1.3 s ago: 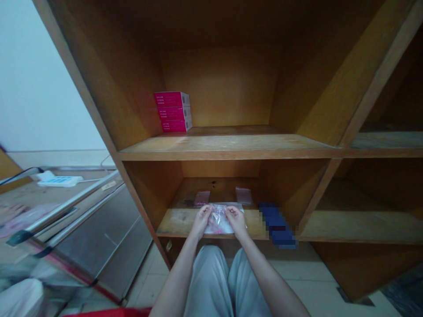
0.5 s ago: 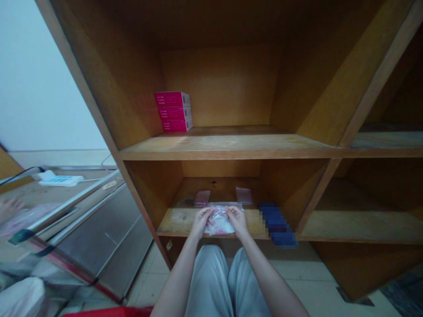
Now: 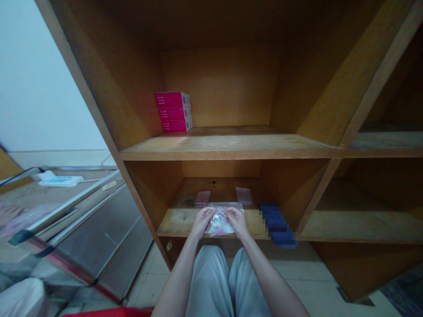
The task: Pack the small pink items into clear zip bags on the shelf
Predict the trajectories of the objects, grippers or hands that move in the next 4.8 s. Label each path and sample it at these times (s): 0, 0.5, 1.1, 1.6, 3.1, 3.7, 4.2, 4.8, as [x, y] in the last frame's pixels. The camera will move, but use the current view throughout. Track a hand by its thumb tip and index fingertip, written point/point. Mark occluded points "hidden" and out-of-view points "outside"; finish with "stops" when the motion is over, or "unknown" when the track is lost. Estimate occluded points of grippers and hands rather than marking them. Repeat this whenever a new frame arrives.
left hand: [215, 210]/[216, 212] [216, 212]/[217, 214] [218, 214]/[218, 215] [219, 216]/[218, 216] [213, 210]/[215, 212] [207, 207]/[209, 209] stops

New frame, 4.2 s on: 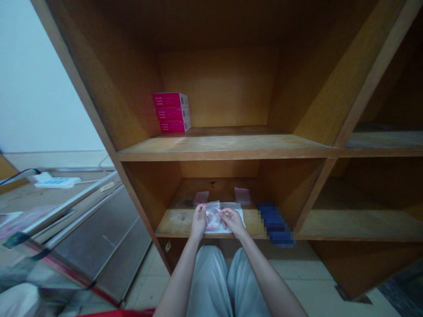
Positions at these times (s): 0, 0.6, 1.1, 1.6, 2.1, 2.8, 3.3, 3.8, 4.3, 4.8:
clear zip bag with pink items: [212, 217] [213, 216] [206, 204] [201, 195] stops
right hand: [220, 215]/[220, 216] [221, 213]/[221, 214] [225, 210]/[222, 213] [225, 210]/[223, 213] [225, 211]/[223, 213] [225, 210]/[223, 214] [236, 200]/[234, 197] [236, 200]/[243, 191] [239, 200]/[240, 193] [243, 201]/[242, 193]

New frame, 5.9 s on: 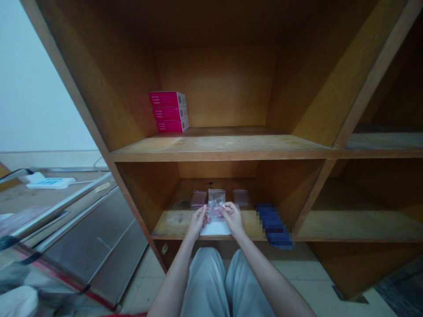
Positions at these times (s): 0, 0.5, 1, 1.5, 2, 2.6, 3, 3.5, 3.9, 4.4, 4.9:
clear zip bag: [216, 202] [210, 208] [211, 210] [209, 215] stops
left hand: [205, 207]/[210, 213] [208, 210]/[208, 207] [209, 213]/[209, 208] [204, 215]/[199, 208] [205, 213]/[208, 214] [208, 214]/[210, 216] [209, 216]/[211, 217] [206, 216]/[208, 217] [206, 216]/[208, 218] [207, 215]/[208, 219] [203, 209]/[202, 211]
right hand: [221, 208]/[223, 208] [211, 217]/[209, 219] [217, 210]/[219, 214] [217, 215]/[215, 213] [214, 216]/[211, 220] [213, 215]/[211, 218] [214, 215]/[210, 218] [212, 216]/[211, 217] [215, 212]/[214, 213] [213, 213]/[206, 212] [210, 220]/[208, 210]

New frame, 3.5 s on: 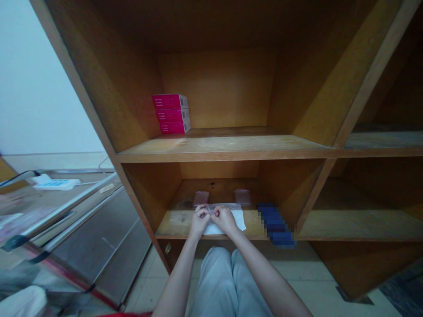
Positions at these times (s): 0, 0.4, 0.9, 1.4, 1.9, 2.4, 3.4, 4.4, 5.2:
left hand: [209, 215]/[210, 217] [208, 215]/[210, 217] [210, 215]/[210, 218] [205, 209]/[205, 210] [206, 208]/[203, 209] [202, 207]/[200, 208] [220, 222]/[215, 204] [218, 219]/[213, 204] [215, 216]/[212, 203]
right hand: [215, 215]/[214, 217] [218, 212]/[217, 213] [215, 212]/[209, 211] [212, 219]/[210, 210] [215, 218]/[213, 209] [220, 221]/[217, 209] [218, 216]/[213, 208] [229, 216]/[229, 216] [229, 217]/[229, 218]

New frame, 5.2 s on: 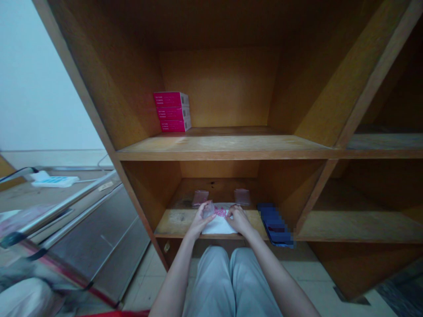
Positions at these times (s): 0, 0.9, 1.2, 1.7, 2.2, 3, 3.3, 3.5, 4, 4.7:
right hand: [228, 216]/[228, 217] [217, 204]/[216, 207] [222, 204]/[220, 207] [230, 214]/[228, 216] [218, 202]/[215, 206] [228, 209]/[226, 211] [228, 206]/[224, 207] [220, 201]/[219, 201] [226, 206]/[223, 208] [226, 204]/[224, 203]

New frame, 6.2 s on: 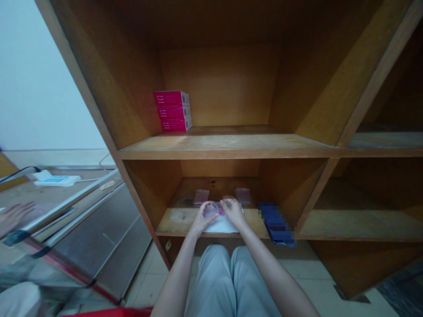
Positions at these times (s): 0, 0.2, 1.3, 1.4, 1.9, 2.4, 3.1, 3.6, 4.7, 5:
clear zip bag: [210, 211] [211, 211] [211, 211] [211, 211] [210, 211] [211, 212] [210, 211] [210, 210] [219, 216] [218, 218]
left hand: [218, 215]/[213, 204] [217, 215]/[213, 203] [217, 215]/[213, 204] [217, 215]/[213, 204] [217, 215]/[213, 203] [217, 215]/[213, 204] [217, 214]/[213, 203] [216, 212]/[210, 202] [217, 205]/[215, 203] [213, 207]/[213, 207]

